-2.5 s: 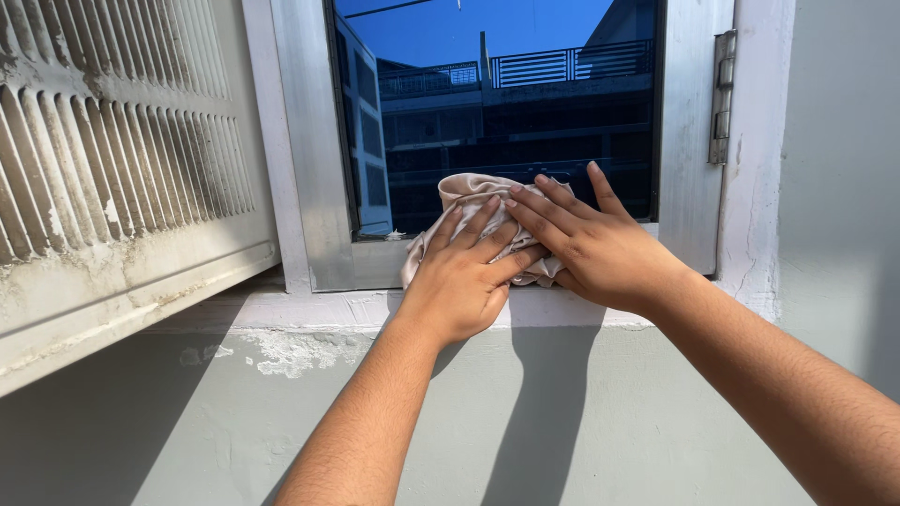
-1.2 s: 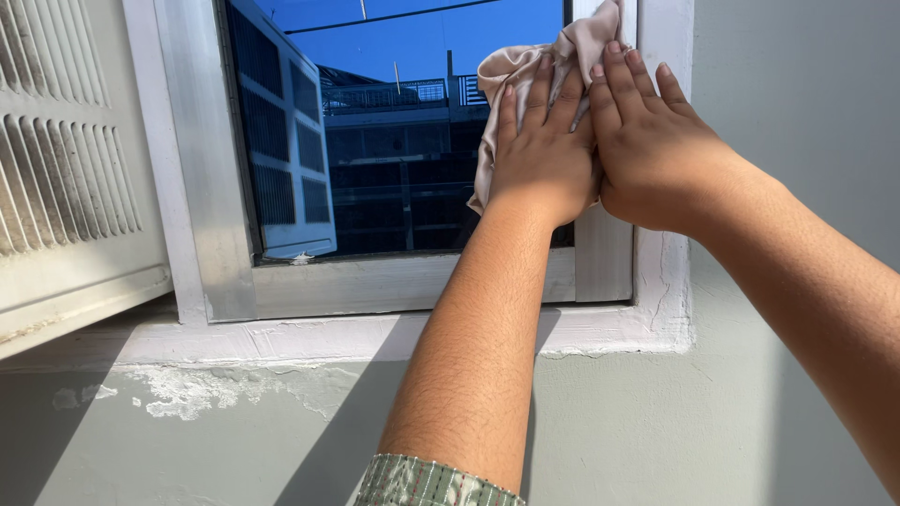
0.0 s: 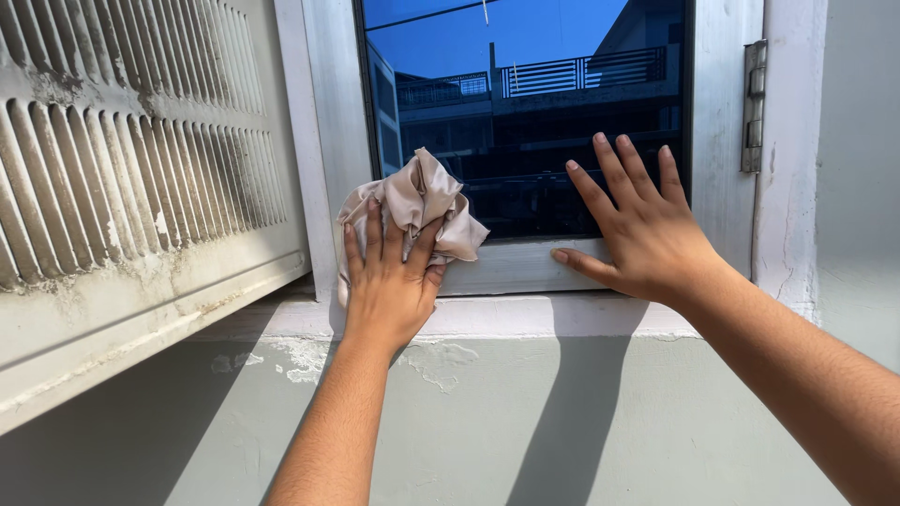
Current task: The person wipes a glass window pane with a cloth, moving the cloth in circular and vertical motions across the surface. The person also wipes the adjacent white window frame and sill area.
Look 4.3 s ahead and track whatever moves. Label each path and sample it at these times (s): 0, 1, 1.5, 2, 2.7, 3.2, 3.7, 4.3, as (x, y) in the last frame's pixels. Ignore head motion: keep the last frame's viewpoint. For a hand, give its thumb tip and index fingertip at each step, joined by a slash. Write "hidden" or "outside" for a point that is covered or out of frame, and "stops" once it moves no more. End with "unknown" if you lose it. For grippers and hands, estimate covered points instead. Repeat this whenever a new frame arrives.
pale pink cloth: (411, 219) (386, 119) (400, 195) (460, 93) (618, 142) (456, 147) (504, 120) (638, 172)
left hand: (452, 259)/(449, 211) (428, 160)/(404, 118) (443, 227)/(408, 192) (520, 117)/(479, 77) (651, 205)/(663, 146) (497, 198)/(487, 147) (559, 170)/(534, 121) (646, 231)/(670, 191)
right hand: (559, 257)/(572, 168) (556, 254)/(575, 168) (559, 252)/(579, 170) (579, 253)/(609, 158) (599, 252)/(646, 150) (589, 248)/(626, 154) (584, 259)/(622, 157) (628, 271)/(663, 174)

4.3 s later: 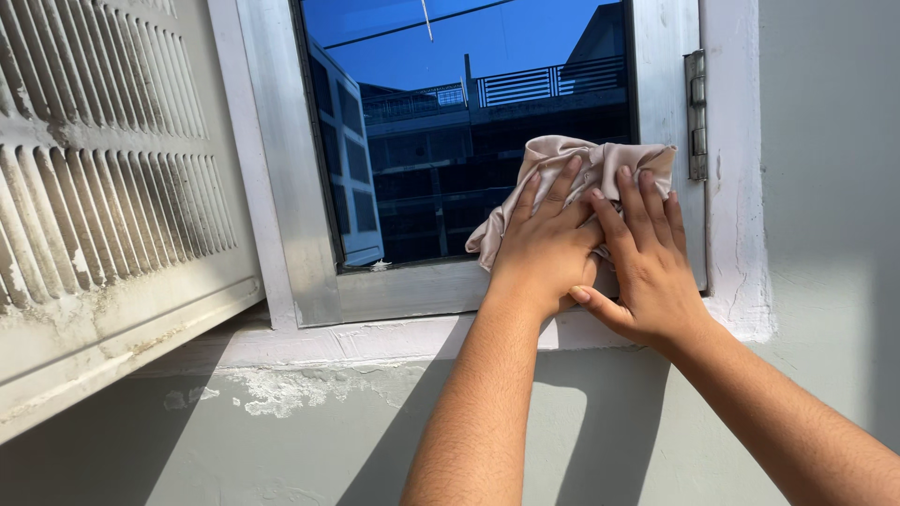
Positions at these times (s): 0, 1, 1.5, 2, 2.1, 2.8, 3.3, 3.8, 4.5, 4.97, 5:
pale pink cloth: (579, 190) (434, 154) (630, 196) (630, 155) (624, 140) (620, 148) (595, 166) (561, 44) (538, 127) outside outside
left hand: (592, 247)/(613, 207) (478, 203)/(463, 146) (673, 259)/(664, 188) (664, 192)/(658, 133) (662, 180)/(655, 116) (659, 193)/(652, 122) (635, 224)/(637, 153) (604, 109)/(610, 41) (568, 172)/(576, 137) outside outside
right hand: (573, 289)/(602, 191) (608, 256)/(628, 141) (623, 292)/(629, 203) (581, 251)/(592, 146) (582, 237)/(588, 135) (578, 245)/(585, 158) (566, 254)/(570, 168) (534, 136)/(543, 38) (546, 215)/(511, 151) outside outside

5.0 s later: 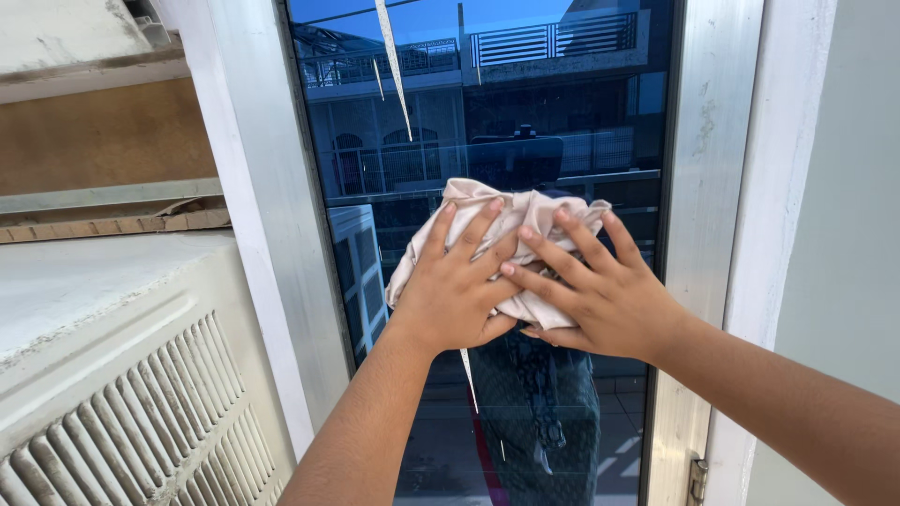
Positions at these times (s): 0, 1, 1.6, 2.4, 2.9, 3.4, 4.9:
pale pink cloth: (498, 250) (424, 260) (356, 58) (387, 114) outside outside hidden
left hand: (525, 312)/(533, 264) (465, 310)/(455, 256) (410, 75)/(368, 17) (423, 158)/(421, 112) outside outside unknown
right hand: (530, 337)/(508, 270) (520, 241)/(528, 143) (527, 240)/(529, 142) (527, 229)/(520, 149) (470, 92)/outside (471, 90)/outside (478, 186)/(480, 121)

